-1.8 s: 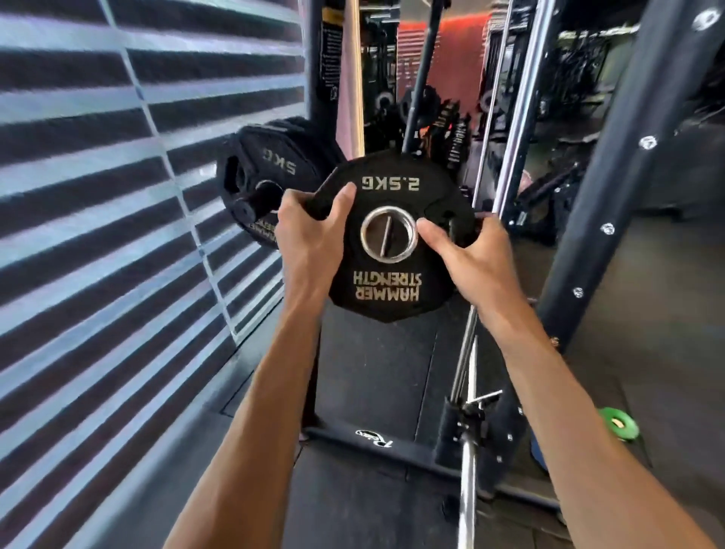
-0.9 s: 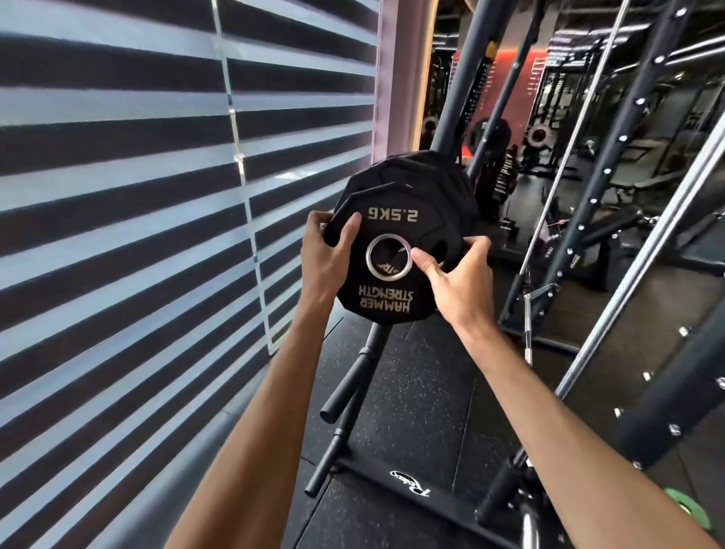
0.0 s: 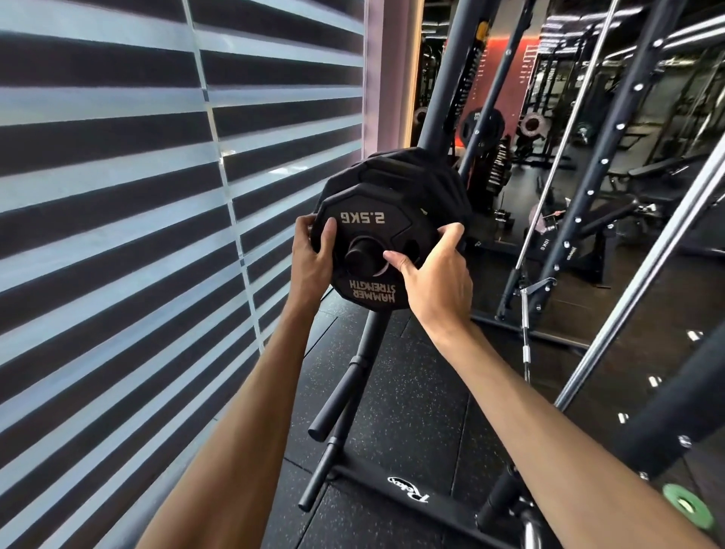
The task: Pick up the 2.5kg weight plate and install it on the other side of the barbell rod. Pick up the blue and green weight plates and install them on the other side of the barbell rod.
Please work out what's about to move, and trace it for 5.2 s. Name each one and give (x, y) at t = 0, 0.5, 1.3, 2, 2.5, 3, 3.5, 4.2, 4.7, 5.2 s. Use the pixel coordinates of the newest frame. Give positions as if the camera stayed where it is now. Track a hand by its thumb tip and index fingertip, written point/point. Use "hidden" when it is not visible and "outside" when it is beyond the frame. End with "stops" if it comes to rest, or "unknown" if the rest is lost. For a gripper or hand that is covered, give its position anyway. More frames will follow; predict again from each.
black 2.5kg weight plate: (367, 251) (371, 279) stops
blue Rogue weight plate: (605, 535) (605, 535) (605, 535) (605, 535) (605, 535) (605, 535) (605, 535) (615, 525) (676, 503) outside
green Rogue weight plate: hidden (644, 535) (644, 535) (644, 535) (644, 535) (644, 535) (644, 535) (659, 531) outside outside
left hand: (333, 218)/(330, 221) (321, 302)/(325, 307) outside outside outside (686, 521)/(681, 527) outside/(621, 537) (650, 539)/(620, 521) (695, 503)/(685, 507) outside
right hand: (388, 249)/(436, 237) (418, 308)/(449, 305) outside outside outside (710, 521)/(710, 525) outside/(656, 544) outside/(657, 540) outside outside

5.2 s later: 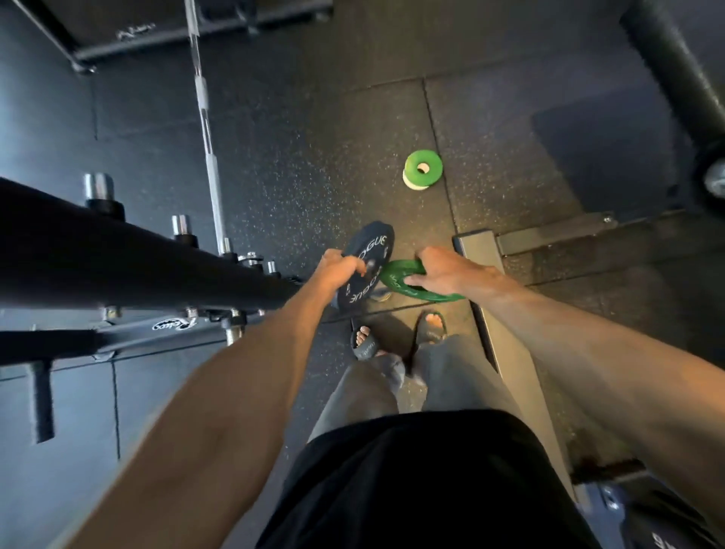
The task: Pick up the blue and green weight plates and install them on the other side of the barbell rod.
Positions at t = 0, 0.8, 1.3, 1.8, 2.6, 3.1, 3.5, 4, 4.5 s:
blue Rogue weight plate: (366, 266) (221, 514) outside outside outside outside outside outside outside
green Rogue weight plate: (417, 281) (308, 486) outside outside outside outside outside outside outside
left hand: (371, 271)/(356, 263) outside outside outside outside outside outside outside outside
right hand: (404, 280)/(421, 273) (234, 524)/(250, 476) outside outside outside outside outside outside outside

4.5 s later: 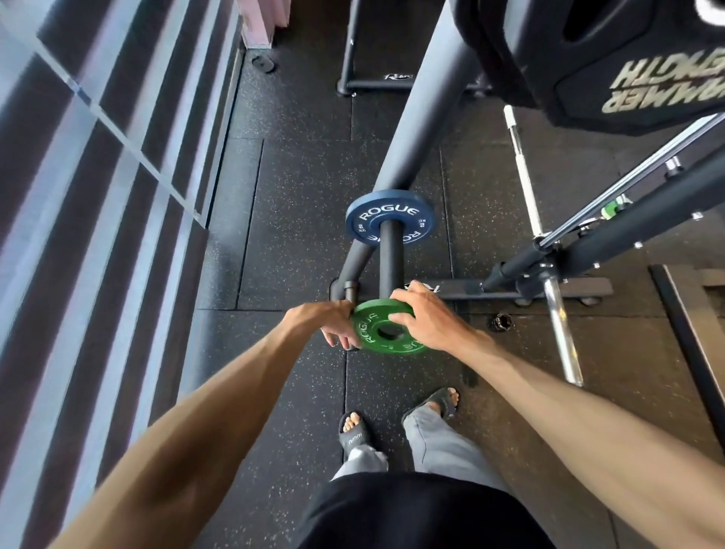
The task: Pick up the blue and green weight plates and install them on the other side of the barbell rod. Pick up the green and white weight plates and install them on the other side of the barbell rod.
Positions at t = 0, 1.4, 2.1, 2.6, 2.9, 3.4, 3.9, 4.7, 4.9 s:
green Rogue weight plate: (389, 327) (382, 238) stops
left hand: (356, 347)/(353, 328) (446, 242)/(439, 230) (724, 424)/(704, 428) outside outside outside outside (617, 220)/(610, 219) (613, 221)/(609, 218)
right hand: (390, 316)/(389, 311) (469, 271)/(472, 267) outside outside outside outside outside (639, 221)/(630, 211) (634, 223)/(626, 211)

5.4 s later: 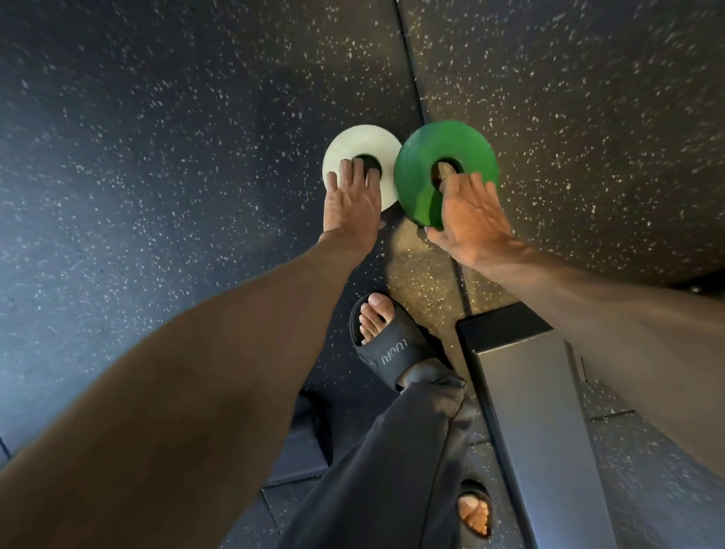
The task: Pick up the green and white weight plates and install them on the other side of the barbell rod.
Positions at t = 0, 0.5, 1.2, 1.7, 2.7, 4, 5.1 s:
green Rogue weight plate: (446, 173) (449, 215) hidden hidden hidden hidden hidden
small white weight plate: (364, 166) (397, 180) hidden hidden hidden hidden hidden
left hand: (375, 218)/(363, 174) (381, 194)/(367, 181) unknown
right hand: (428, 232)/(450, 181) (441, 243)/(473, 224) unknown

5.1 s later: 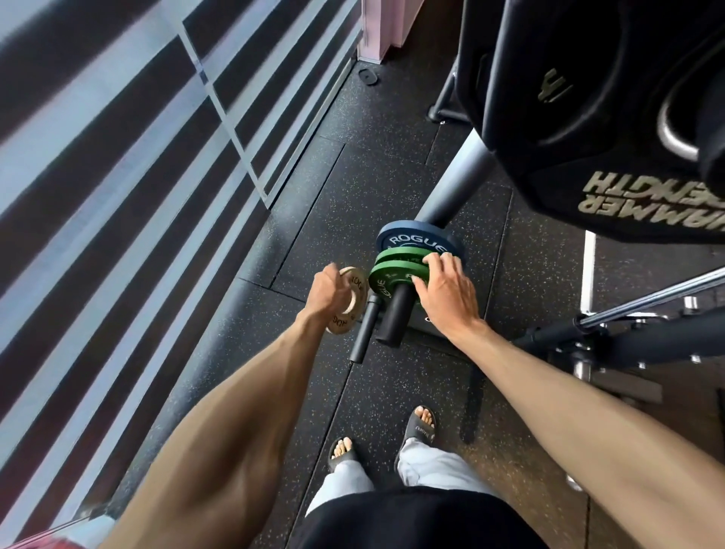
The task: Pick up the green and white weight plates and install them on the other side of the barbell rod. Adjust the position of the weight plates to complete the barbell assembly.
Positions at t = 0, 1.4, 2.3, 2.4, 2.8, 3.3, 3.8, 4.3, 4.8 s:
black 2.5kg weight plate: (640, 125) (640, 125) (640, 125) (640, 125) (640, 125) (640, 125) outside (680, 72) (666, 65)
green Rogue weight plate: (400, 280) (418, 250) stops
small white weight plate: (347, 299) (401, 308) (415, 264) (416, 263) (412, 270) stops
left hand: (345, 273)/(340, 279) (385, 300)/(374, 286) (403, 264)/(404, 262) (402, 265)/(404, 264) (387, 216)/(390, 217) outside unknown
right hand: (416, 278)/(429, 264) (421, 314)/(437, 316) (431, 281)/(421, 272) (433, 281)/(421, 276) (415, 244)/(421, 251) (398, 84)/(394, 119) unknown

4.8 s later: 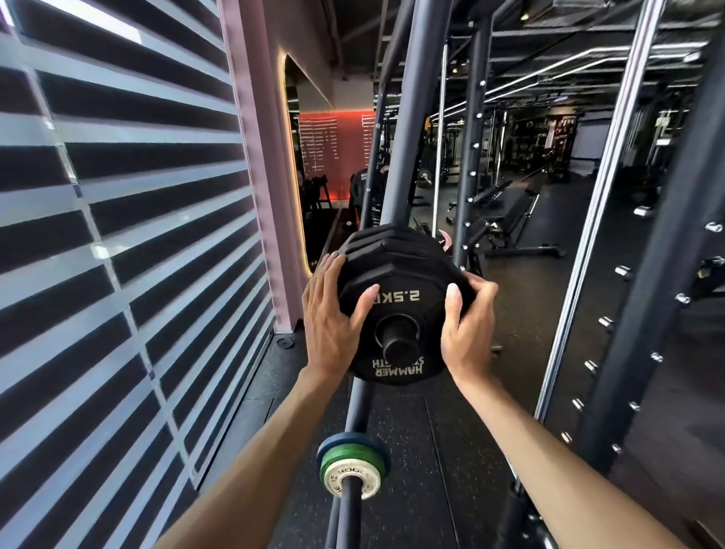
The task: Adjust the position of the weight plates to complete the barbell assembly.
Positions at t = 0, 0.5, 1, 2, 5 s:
black 2.5kg weight plate: (398, 328) (398, 330) (399, 329) (395, 313) hidden
left hand: (372, 282)/(342, 256) (381, 276)/(354, 246) (379, 276)/(351, 240) (368, 253)/(358, 239) (291, 271)/(291, 276)
right hand: (456, 283)/(463, 280) (465, 292)/(466, 294) (462, 289)/(464, 268) (453, 252)/(442, 257) (310, 276)/(309, 274)

